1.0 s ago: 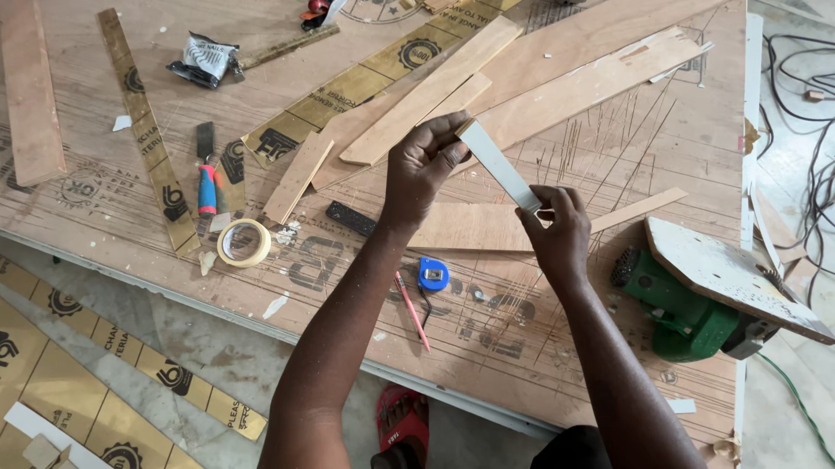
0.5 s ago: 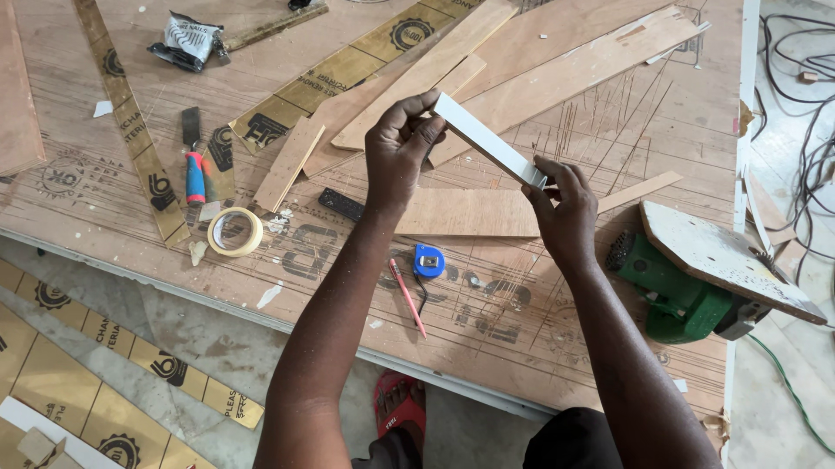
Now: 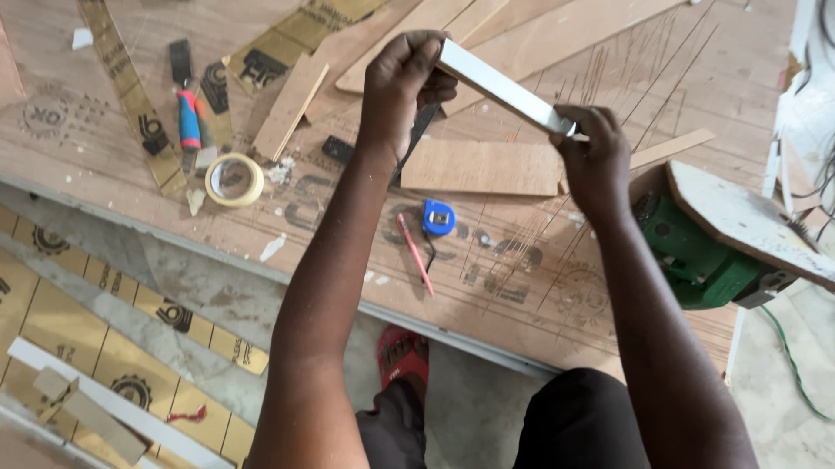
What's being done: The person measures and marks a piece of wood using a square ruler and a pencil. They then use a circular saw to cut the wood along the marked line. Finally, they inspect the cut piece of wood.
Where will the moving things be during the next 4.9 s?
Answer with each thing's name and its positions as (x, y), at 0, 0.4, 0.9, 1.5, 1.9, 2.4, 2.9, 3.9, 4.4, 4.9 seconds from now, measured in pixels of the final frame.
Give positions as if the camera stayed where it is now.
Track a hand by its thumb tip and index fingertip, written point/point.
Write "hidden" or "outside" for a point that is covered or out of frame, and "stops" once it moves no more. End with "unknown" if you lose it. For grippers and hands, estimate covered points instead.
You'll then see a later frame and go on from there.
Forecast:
short plywood strip with one white face: (506, 90) (482, 85) (521, 103) (518, 105) (513, 98) (515, 101) (554, 105) (530, 108) (514, 111) (542, 87)
left hand: (430, 45)/(445, 43) (412, 43)/(432, 59) (450, 74)/(454, 75) (448, 70)/(456, 70) (449, 71)/(450, 41) (442, 69)/(440, 72) (429, 85)/(423, 88) (482, 101)/(479, 80) (491, 86)/(473, 55) (561, 94)/(533, 76)
right hand: (551, 136)/(558, 111) (539, 129)/(533, 112) (576, 128)/(571, 114) (570, 136)/(559, 126) (573, 126)/(556, 127) (546, 134)/(550, 111) (580, 132)/(587, 102) (580, 134)/(569, 135) (549, 145)/(556, 129) (522, 124)/(537, 108)

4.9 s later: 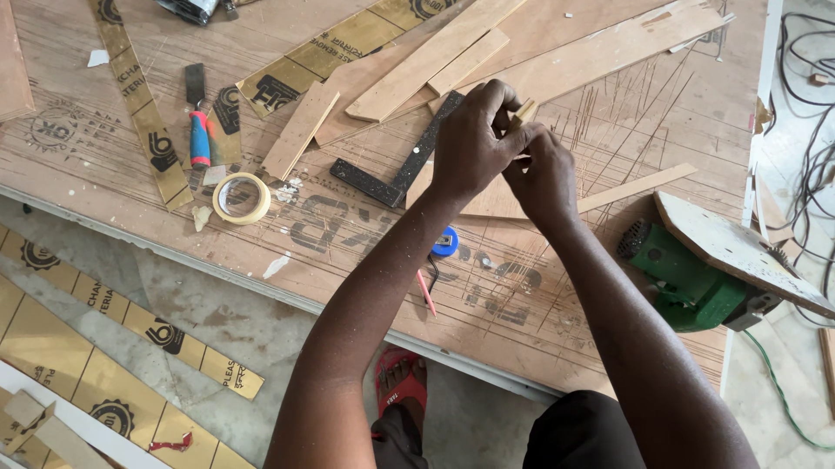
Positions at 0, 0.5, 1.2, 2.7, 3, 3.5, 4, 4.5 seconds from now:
short plywood strip with one white face: (521, 120) (507, 160) (499, 163) (500, 159) (501, 158) (536, 137) (534, 133) (555, 91)
left hand: (537, 127)/(512, 110) (372, 143)/(375, 147) (386, 161)/(383, 158) (393, 190)/(386, 181) (393, 190)/(386, 181) (457, 162)/(458, 138) (511, 148)/(518, 118) (467, 142)/(471, 126)
right hand: (502, 153)/(516, 139) (501, 168)/(509, 158) (499, 173)/(501, 158) (502, 168)/(498, 154) (504, 168)/(499, 156) (552, 130)/(534, 136) (547, 134)/(525, 133) (548, 104)/(566, 72)

